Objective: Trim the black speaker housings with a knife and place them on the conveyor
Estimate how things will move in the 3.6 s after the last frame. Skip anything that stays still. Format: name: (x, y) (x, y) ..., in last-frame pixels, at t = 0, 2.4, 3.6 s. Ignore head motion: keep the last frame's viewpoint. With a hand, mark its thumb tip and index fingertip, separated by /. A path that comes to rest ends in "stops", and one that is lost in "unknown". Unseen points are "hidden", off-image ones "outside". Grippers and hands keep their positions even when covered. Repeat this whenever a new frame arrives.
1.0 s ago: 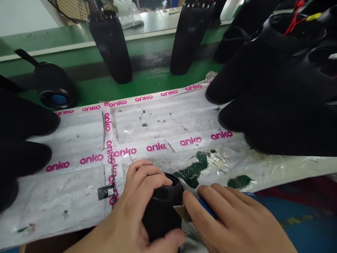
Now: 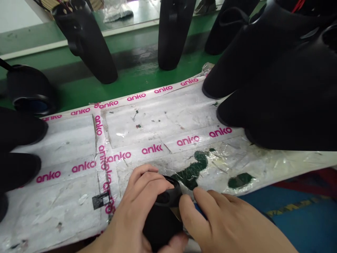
black speaker housing: (162, 216) (166, 212) (166, 222)
left hand: (170, 223)/(177, 192) (171, 219)/(176, 191) (174, 249)/(169, 184)
right hand: (197, 207)/(182, 203) (189, 196)/(183, 189) unknown

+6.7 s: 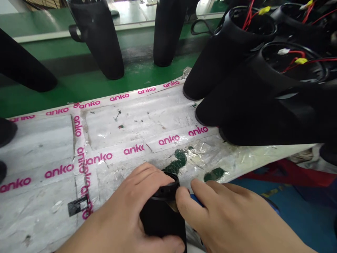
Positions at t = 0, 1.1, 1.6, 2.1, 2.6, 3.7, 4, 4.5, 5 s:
black speaker housing: (163, 214) (169, 217) (169, 216) (173, 215) (180, 212) (179, 209) (181, 209) (184, 228) (173, 223)
knife blade with blue-handled cutters: (193, 200) hidden (189, 209) (185, 208) (194, 210) (201, 199) (201, 189) (196, 182) (237, 179)
left hand: (168, 236)/(176, 202) (167, 226)/(175, 182) (180, 246)/(175, 182) (186, 248)/(178, 185) (205, 240)/(192, 181) (182, 219)/(193, 183) (183, 215)/(192, 178) (183, 211)/(186, 173) (176, 208)/(174, 171)

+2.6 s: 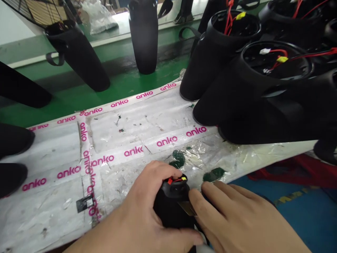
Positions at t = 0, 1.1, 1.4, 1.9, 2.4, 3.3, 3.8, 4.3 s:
black speaker housing: (173, 209) (172, 207) (173, 207) (175, 224) (166, 220) (151, 215) (150, 209) (151, 205)
knife blade with blue-handled cutters: (189, 209) (196, 198) (196, 189) (192, 181) (236, 179) (174, 207) (178, 205) (181, 199)
left hand: (197, 236)/(183, 180) (176, 217)/(184, 181) (176, 212)/(182, 177) (177, 209)/(178, 172) (170, 206)/(167, 171) (157, 233)/(157, 193) (160, 232)/(155, 184) (162, 242)/(153, 182)
right hand: (192, 200)/(185, 194) (221, 219)/(197, 207) (216, 214)/(194, 206) (215, 199)/(195, 196) (254, 200)/(230, 197) (180, 205)/(169, 203) (180, 203)/(169, 198) (190, 207)/(174, 200)

